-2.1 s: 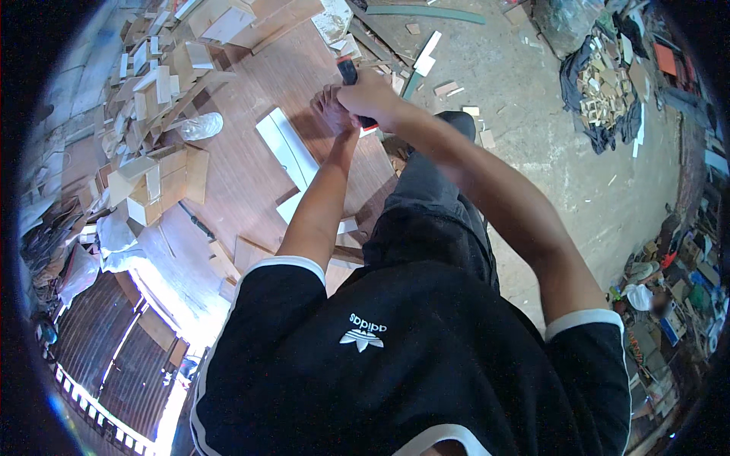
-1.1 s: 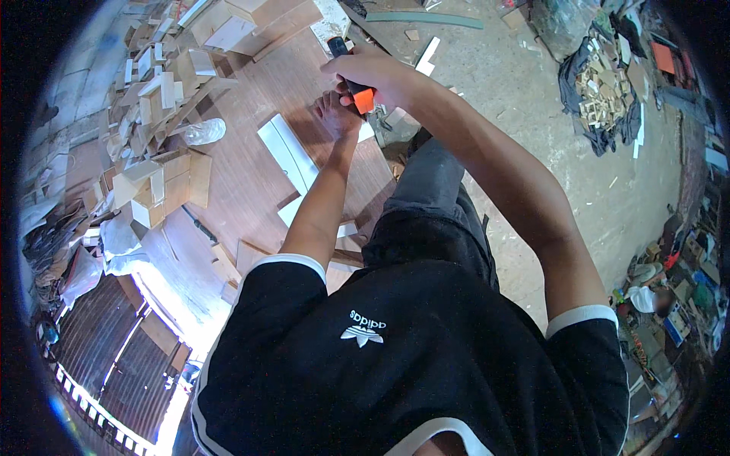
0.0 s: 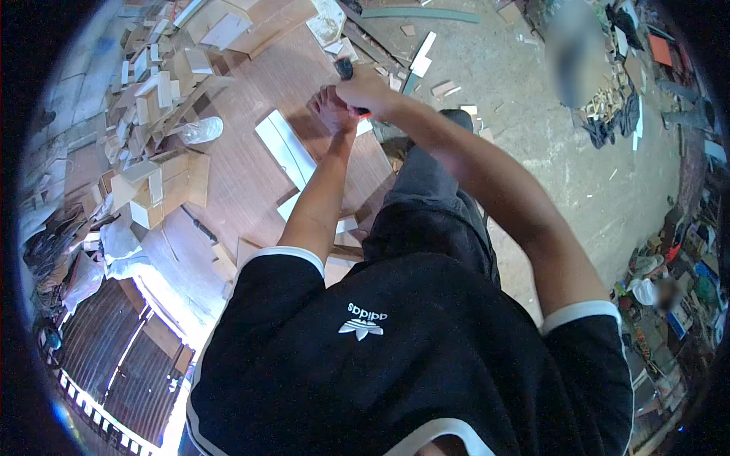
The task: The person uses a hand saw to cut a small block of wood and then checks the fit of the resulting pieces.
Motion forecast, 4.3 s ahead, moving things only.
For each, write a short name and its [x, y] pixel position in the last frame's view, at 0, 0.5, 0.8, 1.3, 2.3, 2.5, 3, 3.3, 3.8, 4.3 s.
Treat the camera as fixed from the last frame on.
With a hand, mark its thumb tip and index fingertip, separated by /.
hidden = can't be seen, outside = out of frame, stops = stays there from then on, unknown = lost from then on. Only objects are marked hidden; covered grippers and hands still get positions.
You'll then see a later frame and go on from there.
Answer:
left hand: [357, 91]/[341, 83] [351, 88]/[341, 88] [339, 93]/[333, 94] [344, 101]/[338, 102] [346, 91]/[341, 89] [345, 89]/[335, 87] [346, 88]/[339, 85] [342, 96]/[337, 95] [344, 98]/[334, 97] [343, 91]/[337, 96]
right hand: [338, 84]/[341, 90] [339, 90]/[342, 96] [326, 92]/[331, 102] [335, 97]/[340, 103] [342, 98]/[345, 104] [323, 86]/[328, 94] [328, 94]/[333, 97] [335, 101]/[339, 105] [330, 99]/[334, 103] [333, 101]/[334, 100]

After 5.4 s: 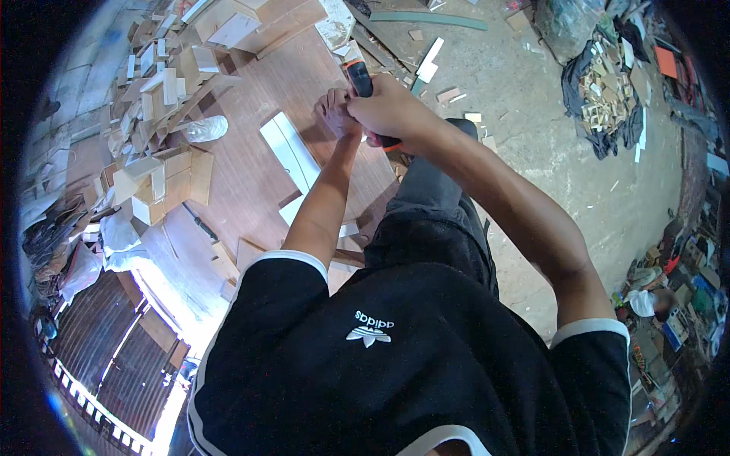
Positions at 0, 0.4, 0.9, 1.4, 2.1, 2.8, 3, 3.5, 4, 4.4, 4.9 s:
hand saw with orange and black handle: [363, 87] [358, 95] [370, 92] [341, 102] [365, 88] [373, 109] [390, 123] [435, 114] [429, 137] [435, 140] [437, 137]
small white-faced wood block: hidden [367, 134] [376, 133] hidden hidden hidden [373, 120] [364, 116] [363, 114] [363, 110] [381, 124]
left hand: [355, 96]/[349, 99] [361, 98]/[352, 94] [365, 93]/[357, 91] [353, 91]/[347, 91] [358, 92]/[353, 95] [361, 88]/[357, 92] [360, 88]/[356, 92] [351, 87]/[347, 92] [372, 138]/[350, 92] [368, 131]/[353, 83] [386, 159]/[365, 93]
right hand: [350, 106]/[353, 110] [349, 102]/[349, 106] [358, 97]/[360, 101] [348, 103]/[349, 107] [352, 103]/[355, 104] [365, 116]/[369, 119] [375, 130]/[378, 133] [448, 137]/[454, 136] [434, 163]/[441, 161] [429, 167]/[436, 165] [430, 168]/[436, 167]

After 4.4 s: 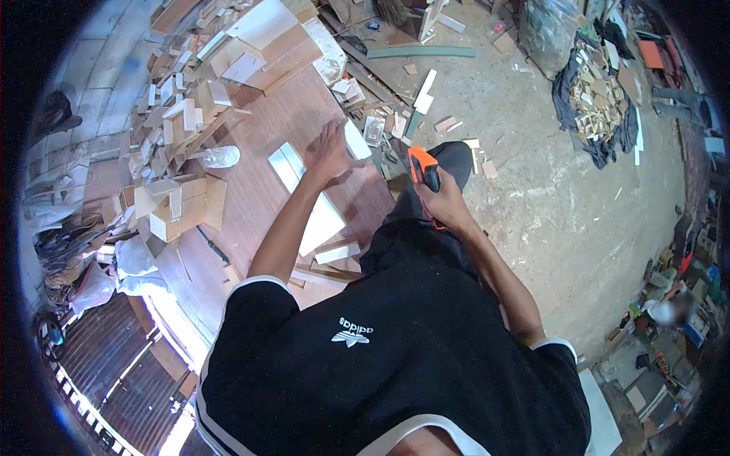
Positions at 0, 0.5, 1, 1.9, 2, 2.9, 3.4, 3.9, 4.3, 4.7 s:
hand saw with orange and black handle: [417, 158] [420, 156] [432, 156] [427, 160] [434, 157] [439, 161] [458, 144] [469, 132] [438, 177] [423, 252]
small white-faced wood block: [356, 140] [367, 148] [380, 163] [391, 189] [393, 192] [394, 169] [428, 163] [436, 158] [436, 219] [403, 324]
left hand: [362, 160]/[345, 117] [375, 179]/[349, 120] [389, 182]/[369, 131] [374, 151]/[400, 183] [384, 158]/[398, 187] [395, 168]/[403, 144] [407, 174]/[445, 142] [422, 154]/[412, 128] [420, 205]/[408, 186] [397, 306]/[394, 303]
right hand: [415, 183]/[422, 181] [415, 184]/[422, 183] [419, 183]/[420, 176] [400, 194]/[416, 179] [401, 191]/[420, 180] [422, 171]/[431, 175] [434, 172]/[440, 169] [443, 164]/[453, 160] [448, 195]/[454, 190] [443, 261]/[439, 247]

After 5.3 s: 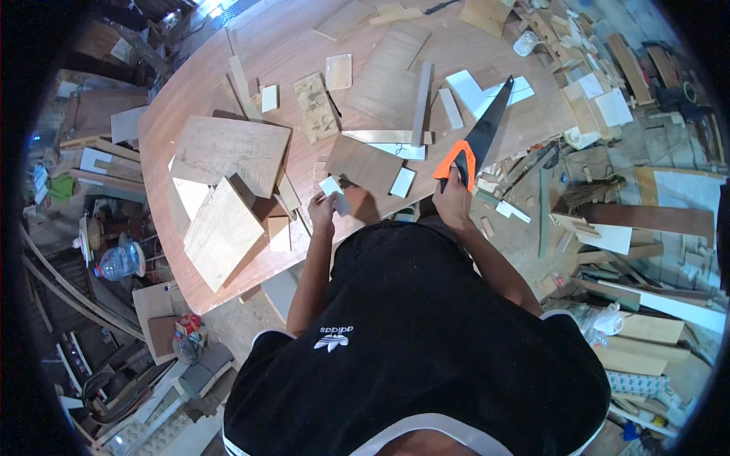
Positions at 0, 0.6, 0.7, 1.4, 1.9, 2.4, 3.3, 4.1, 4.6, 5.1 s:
hand saw with orange and black handle: [481, 135] [474, 108] [475, 105] [481, 102] stops
small white-faced wood block: [334, 194] [307, 205] stops
brown rectangular plywood board: [363, 164] [363, 164] [363, 164] [362, 161] [314, 186] [325, 183] [316, 185] stops
square white-faced plywood piece: [403, 182] [403, 182] [403, 182] [403, 182] [403, 182] [403, 182] [384, 165] [339, 124] [335, 130] [353, 116]
long white-faced plywood strip with black scribble: [395, 149] [395, 149] [395, 149] [395, 149] [395, 149] [387, 151] [424, 149] [396, 112] [373, 133] [370, 141]
narrow greyish wooden batten: [422, 104] [422, 104] [422, 104] [420, 97] [419, 95] [420, 91] [415, 78] stops
left hand: [334, 192]/[328, 190] [305, 208]/[300, 207] [304, 206]/[296, 206] [349, 184]/[354, 192] [302, 199]/[298, 200] [317, 197]/[299, 193] [395, 180]/[364, 157] [346, 139]/[337, 134] [345, 138]/[340, 127] [308, 133]/[340, 119]
right hand: [439, 185]/[450, 171] [446, 159]/[452, 142] [449, 154]/[455, 137] [426, 145]/[425, 135] [415, 169]/[408, 150] [420, 166]/[416, 147] [443, 175]/[445, 164] [401, 156]/[398, 136] [399, 168]/[397, 145] [405, 164]/[399, 143]

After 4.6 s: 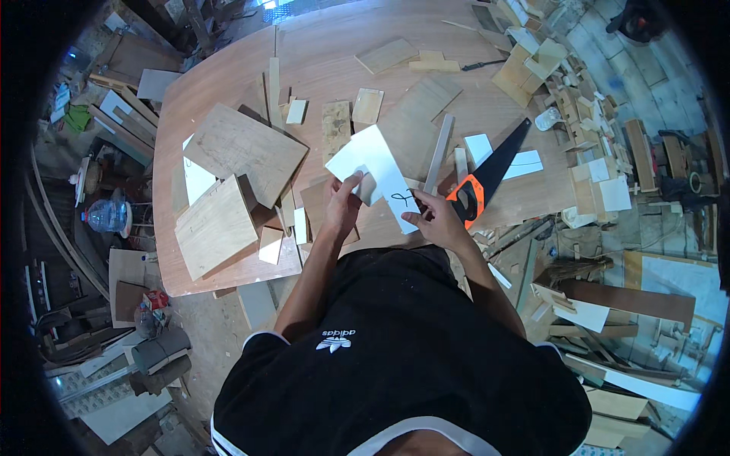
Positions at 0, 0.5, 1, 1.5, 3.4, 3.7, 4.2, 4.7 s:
square white-faced plywood piece: [354, 166] [374, 160] [372, 163] [373, 166] [447, 187] [448, 184] [454, 182] [457, 179]
long white-faced plywood strip with black scribble: [388, 179] [383, 186] [377, 194] [376, 197] [383, 196] [408, 203] [422, 202] [428, 193]
left hand: [360, 175]/[358, 163] [328, 161]/[360, 155] [327, 162]/[359, 153] [360, 173]/[367, 164] [374, 163]/[378, 160] [402, 181]/[399, 171] [413, 192]/[409, 175] [413, 193]/[411, 177]
right hand: [402, 216]/[405, 194] [408, 214]/[407, 192] [405, 216]/[402, 196] [405, 215]/[403, 194] [448, 189]/[444, 176] [438, 184]/[435, 170] [442, 190]/[438, 173] [444, 191]/[440, 171]

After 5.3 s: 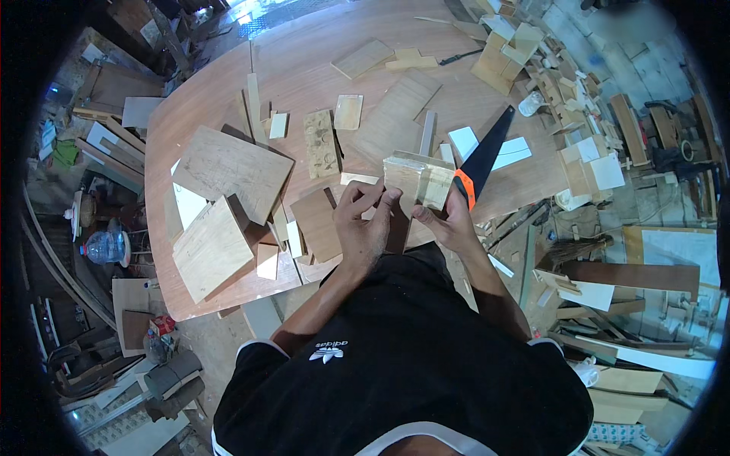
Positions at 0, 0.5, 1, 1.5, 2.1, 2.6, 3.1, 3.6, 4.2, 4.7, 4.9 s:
square white-faced plywood piece: [430, 182] [428, 181] [436, 178] [448, 166] [455, 169] [455, 171] [455, 172] [462, 176] [465, 186] [436, 193] [439, 212]
long white-faced plywood strip with black scribble: [400, 203] [401, 205] [405, 208] [424, 204] [422, 199] [422, 200] [422, 198] [423, 198] [424, 205] [348, 198] [341, 214]
left hand: [394, 195]/[387, 179] [396, 196]/[389, 181] [398, 201]/[388, 178] [406, 227]/[402, 199] [416, 230]/[404, 193] [417, 233]/[406, 197] [416, 234]/[406, 197] [413, 233]/[406, 195] [409, 237]/[405, 198] [353, 207]/[351, 202] [336, 222]/[335, 220]
right hand: [414, 209]/[420, 175] [404, 207]/[416, 174] [414, 202]/[424, 171] [438, 189]/[438, 166] [433, 188]/[440, 168] [439, 185]/[442, 169] [441, 183]/[444, 170] [438, 190]/[446, 171] [431, 206]/[445, 171] [439, 186]/[440, 180] [440, 201]/[440, 198]

